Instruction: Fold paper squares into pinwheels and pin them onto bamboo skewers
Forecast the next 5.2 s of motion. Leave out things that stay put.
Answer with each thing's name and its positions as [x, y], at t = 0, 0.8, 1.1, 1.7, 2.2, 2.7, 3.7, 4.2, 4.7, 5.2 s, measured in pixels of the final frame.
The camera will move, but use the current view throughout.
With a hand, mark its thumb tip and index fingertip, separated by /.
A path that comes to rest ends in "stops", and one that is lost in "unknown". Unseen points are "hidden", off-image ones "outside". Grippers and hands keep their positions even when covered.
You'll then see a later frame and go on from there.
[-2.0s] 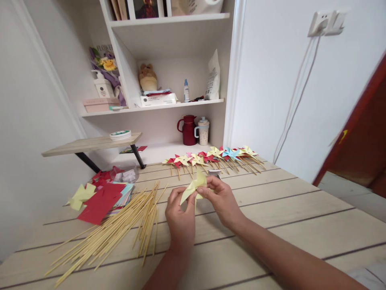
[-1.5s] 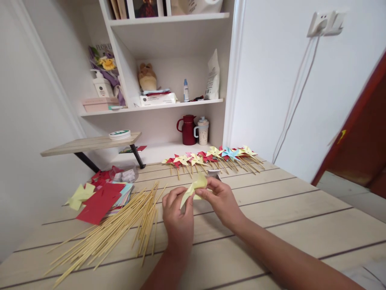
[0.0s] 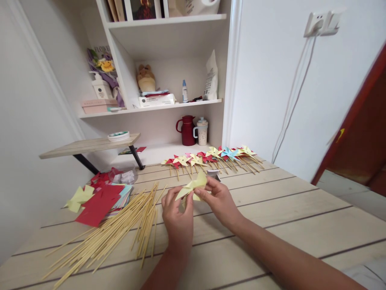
yellow paper pinwheel: [194, 185] [194, 184] [200, 190] [207, 202] [208, 205] [208, 208] [206, 205] [199, 198] [196, 196] [207, 204]
left hand: [190, 193]/[190, 191] [189, 193]/[190, 192] [189, 197]/[195, 194] [188, 204]/[201, 200] [190, 204]/[202, 202] [190, 208]/[201, 203] [191, 206]/[202, 202] [190, 199]/[196, 198] [191, 195]/[194, 196] [194, 202]/[202, 199]
right hand: [195, 190]/[195, 189] [197, 190]/[198, 186] [197, 193]/[199, 189] [203, 200]/[201, 199] [203, 201]/[202, 201] [206, 203]/[202, 204] [207, 197]/[201, 200] [201, 194]/[198, 196] [197, 199]/[196, 194] [205, 195]/[202, 198]

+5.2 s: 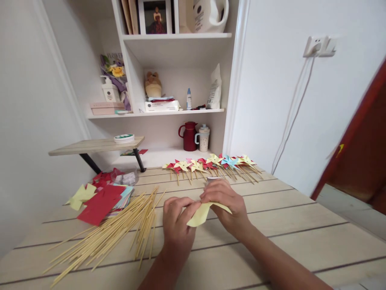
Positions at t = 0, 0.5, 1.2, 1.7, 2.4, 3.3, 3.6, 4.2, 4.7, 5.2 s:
yellow paper pinwheel: [206, 209] [212, 187] [215, 184] [216, 184] [215, 186] [213, 199] [207, 202] [208, 205] [209, 203] [209, 201]
bamboo skewer: hidden hidden hidden hidden [122, 213] [188, 195] [182, 198] [189, 194] [193, 196] [200, 199]
left hand: [193, 207]/[201, 205] [185, 204]/[192, 195] [161, 190]/[164, 193] [118, 215]/[119, 220] [119, 219]/[121, 227] [190, 193]/[192, 196] [186, 195]/[188, 194] [191, 195]/[194, 206] [196, 198]/[197, 210] [201, 205]/[204, 212]
right hand: [204, 201]/[201, 203] [216, 185]/[214, 185] [214, 184]/[215, 185] [215, 185]/[214, 185] [213, 186]/[212, 187] [212, 192]/[210, 194] [207, 197]/[205, 199] [211, 197]/[207, 199] [212, 197]/[209, 197] [214, 196]/[212, 196]

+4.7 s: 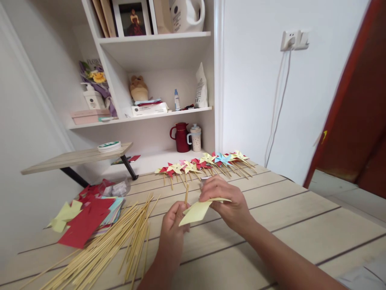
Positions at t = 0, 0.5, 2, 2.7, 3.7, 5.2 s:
yellow paper pinwheel: [200, 209] [200, 207] [202, 211] [206, 215] [212, 216] [184, 188]
bamboo skewer: [185, 202] [192, 204] [192, 209] [191, 215] [193, 215] [184, 212]
left hand: [187, 204]/[190, 216] [193, 211]/[198, 218] [185, 216]/[194, 211] [184, 220]/[191, 220] [187, 219]/[192, 217] [184, 199]/[192, 209]
right hand: [203, 201]/[200, 201] [205, 200]/[203, 201] [209, 203]/[204, 205] [210, 211]/[205, 204] [211, 202]/[206, 197] [209, 183]/[207, 175]

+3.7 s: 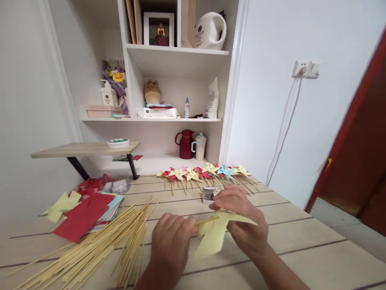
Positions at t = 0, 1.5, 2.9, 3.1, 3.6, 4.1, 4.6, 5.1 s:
yellow paper pinwheel: [218, 226] [189, 194] [164, 187] [163, 187] [167, 186] [171, 179] [204, 150] [214, 153]
bamboo skewer: [198, 223] [186, 219] [172, 212] [174, 213] [174, 209] [180, 207] [210, 173] [221, 170]
left hand: [191, 226]/[197, 225] [188, 205]/[194, 217] [171, 198]/[173, 199] [171, 199]/[173, 200] [172, 197]/[175, 201] [178, 197]/[186, 199] [183, 201]/[191, 206] [198, 217]/[201, 222]
right hand: [219, 212]/[216, 206] [217, 192]/[214, 184] [180, 231]/[178, 217] [180, 221]/[179, 215] [179, 232]/[180, 219] [183, 223]/[181, 217] [211, 185]/[211, 184] [224, 179]/[224, 180]

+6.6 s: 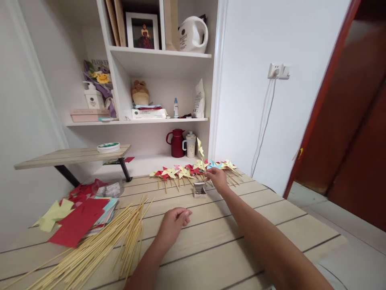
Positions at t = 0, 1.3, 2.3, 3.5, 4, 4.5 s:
yellow paper pinwheel: [200, 148] [193, 168] [193, 169] [193, 169] [188, 163] [183, 167]
bamboo skewer: [204, 168] [200, 180] [200, 181] [200, 181] [196, 175] [192, 178]
right hand: [204, 172]/[205, 174] [205, 184]/[205, 186] [208, 173]/[205, 178] [205, 184]/[205, 185] [199, 179]/[201, 185] [196, 181]/[198, 186]

